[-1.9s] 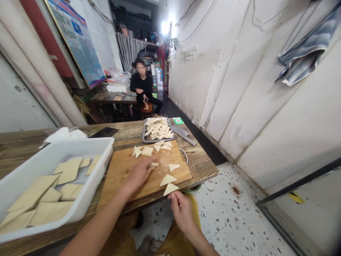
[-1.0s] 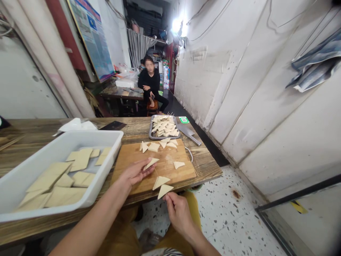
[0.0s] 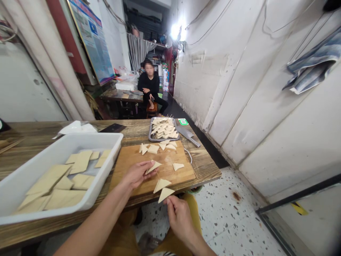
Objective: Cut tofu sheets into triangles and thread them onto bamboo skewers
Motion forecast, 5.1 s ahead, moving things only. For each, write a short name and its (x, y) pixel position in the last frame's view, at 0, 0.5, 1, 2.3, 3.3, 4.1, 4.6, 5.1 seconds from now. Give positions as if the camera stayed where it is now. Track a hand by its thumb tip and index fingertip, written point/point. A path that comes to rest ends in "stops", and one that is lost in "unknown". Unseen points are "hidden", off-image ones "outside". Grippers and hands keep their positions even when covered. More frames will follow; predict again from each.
bamboo skewer with two tofu triangles: (164, 189) (163, 188) (163, 185) (162, 186) (156, 168) (168, 130) hidden hidden
tofu triangle: (154, 166) (155, 166) (157, 167) (156, 169) (145, 161) (161, 132) hidden hidden
left hand: (155, 163)/(156, 163) (156, 164)/(157, 162) (157, 165)/(159, 163) (156, 166)/(157, 166) (147, 163)/(146, 160) (130, 171)/(129, 164) unknown
right hand: (169, 200)/(163, 208) (168, 199)/(163, 206) (168, 198)/(161, 201) (166, 198)/(160, 200) (167, 174)/(164, 181) (178, 131)/(179, 133) (169, 121)/(170, 122) (184, 136)/(185, 138)

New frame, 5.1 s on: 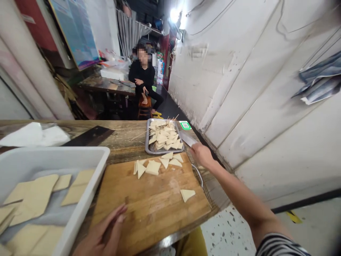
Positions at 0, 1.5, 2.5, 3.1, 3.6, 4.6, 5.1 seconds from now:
thin bamboo skewer: hidden hidden (168, 232) (166, 228) (169, 231) (203, 219) hidden
tofu triangle: (141, 169) (144, 185) (146, 188) (147, 190) (150, 191) hidden hidden
right hand: (191, 148)/(193, 150) (208, 184)/(210, 183) (176, 252)/(166, 236) (176, 249)/(166, 234) (179, 245)/(169, 233) (208, 220)/(205, 220) unknown

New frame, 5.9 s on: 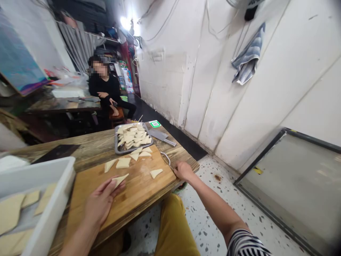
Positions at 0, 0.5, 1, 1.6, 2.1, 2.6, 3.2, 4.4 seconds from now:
thin bamboo skewer: hidden (177, 162) (147, 192) (137, 196) (136, 201) (140, 204) (130, 197) (129, 195)
right hand: (173, 169)/(175, 168) (181, 160)/(183, 158) (158, 203)/(160, 205) (142, 202)/(145, 204) (142, 219)/(145, 215) (147, 214)/(144, 212) (142, 212)/(137, 204) (140, 209)/(135, 202)

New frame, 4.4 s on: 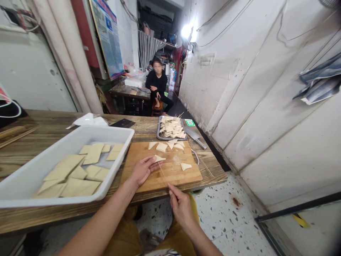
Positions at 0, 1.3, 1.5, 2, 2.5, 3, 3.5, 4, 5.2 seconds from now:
thin bamboo skewer: (164, 176) (162, 176) (162, 174) (171, 165) (173, 167) (169, 169) (165, 174) stops
tofu triangle: (159, 159) (157, 160) (159, 161) (172, 168) (176, 174) (172, 176) (168, 180) stops
tofu triangle: (152, 145) (152, 145) (152, 145) (152, 145) (153, 144) (152, 150) (155, 156) (157, 157) (158, 159)
left hand: (157, 158)/(157, 158) (155, 158)/(157, 159) (156, 159)/(157, 160) (158, 155)/(157, 154) (154, 145)/(151, 143) (152, 152)/(152, 142) (154, 156)/(156, 155) (155, 157)/(156, 156) (156, 160)/(158, 158)
right hand: (170, 192)/(167, 183) (166, 188)/(163, 181) (165, 184)/(161, 177) (173, 176)/(168, 178) (178, 182)/(173, 184) (175, 184)/(170, 187) (172, 189)/(166, 189) stops

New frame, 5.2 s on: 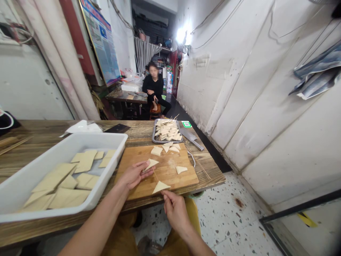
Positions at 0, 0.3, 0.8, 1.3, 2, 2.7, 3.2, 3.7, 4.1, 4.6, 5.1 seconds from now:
thin bamboo skewer: (158, 181) (158, 180) (159, 178) (157, 181) (159, 181) (162, 173) (170, 174) (168, 176) (168, 177) (162, 179) (161, 180)
tofu triangle: (160, 186) (160, 186) (161, 184) (159, 187) (161, 187) (164, 179) (172, 181) (170, 183) (170, 184) (165, 185) (163, 186)
tofu triangle: (151, 164) (152, 165) (154, 165) (151, 166) (155, 168) (161, 171) (170, 173) (168, 175) (168, 175) (161, 177) (160, 179)
tofu triangle: (156, 151) (156, 151) (156, 151) (156, 151) (156, 151) (156, 151) (156, 152) (155, 153) (155, 154) (154, 160) (154, 161)
right hand: (164, 195)/(157, 196) (164, 194)/(157, 195) (164, 192)/(157, 195) (164, 196)/(156, 199) (165, 197)/(157, 198) (167, 188)/(161, 189) (175, 190)/(169, 191) (174, 193)/(167, 192) (174, 193)/(167, 191) (169, 194)/(162, 193) (168, 196)/(160, 196)

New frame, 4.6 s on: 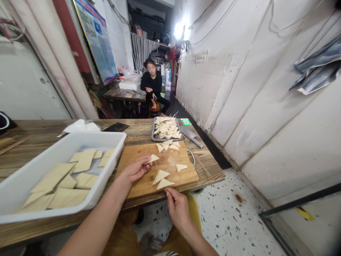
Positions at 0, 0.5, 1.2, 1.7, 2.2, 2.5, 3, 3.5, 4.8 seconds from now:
thin bamboo skewer: (161, 177) (160, 178) (161, 179) (160, 178) (160, 178) (160, 178) (159, 177) (163, 172) (177, 127)
tofu triangle: (165, 183) (163, 185) (163, 185) (163, 185) (162, 184) (162, 185) (162, 183) (166, 178) (181, 127)
tofu triangle: (160, 176) (159, 177) (159, 178) (160, 177) (159, 176) (159, 177) (158, 175) (163, 171) (176, 128)
tofu triangle: (153, 159) (153, 159) (153, 159) (155, 162) (154, 163) (154, 165) (155, 165) (160, 164) (170, 128)
left hand: (151, 159)/(152, 156) (151, 160)/(153, 158) (151, 161)/(153, 159) (152, 164)/(154, 161) (153, 161)/(155, 161) (153, 163)/(155, 161) (154, 163)/(156, 162) (142, 159)/(143, 156) (141, 171)/(143, 166)
right hand: (169, 192)/(162, 191) (168, 193)/(161, 193) (168, 194)/(161, 193) (167, 194)/(160, 194) (167, 193)/(159, 197) (167, 195)/(159, 198) (166, 192)/(158, 195) (169, 187)/(163, 189) (186, 125)/(186, 127)

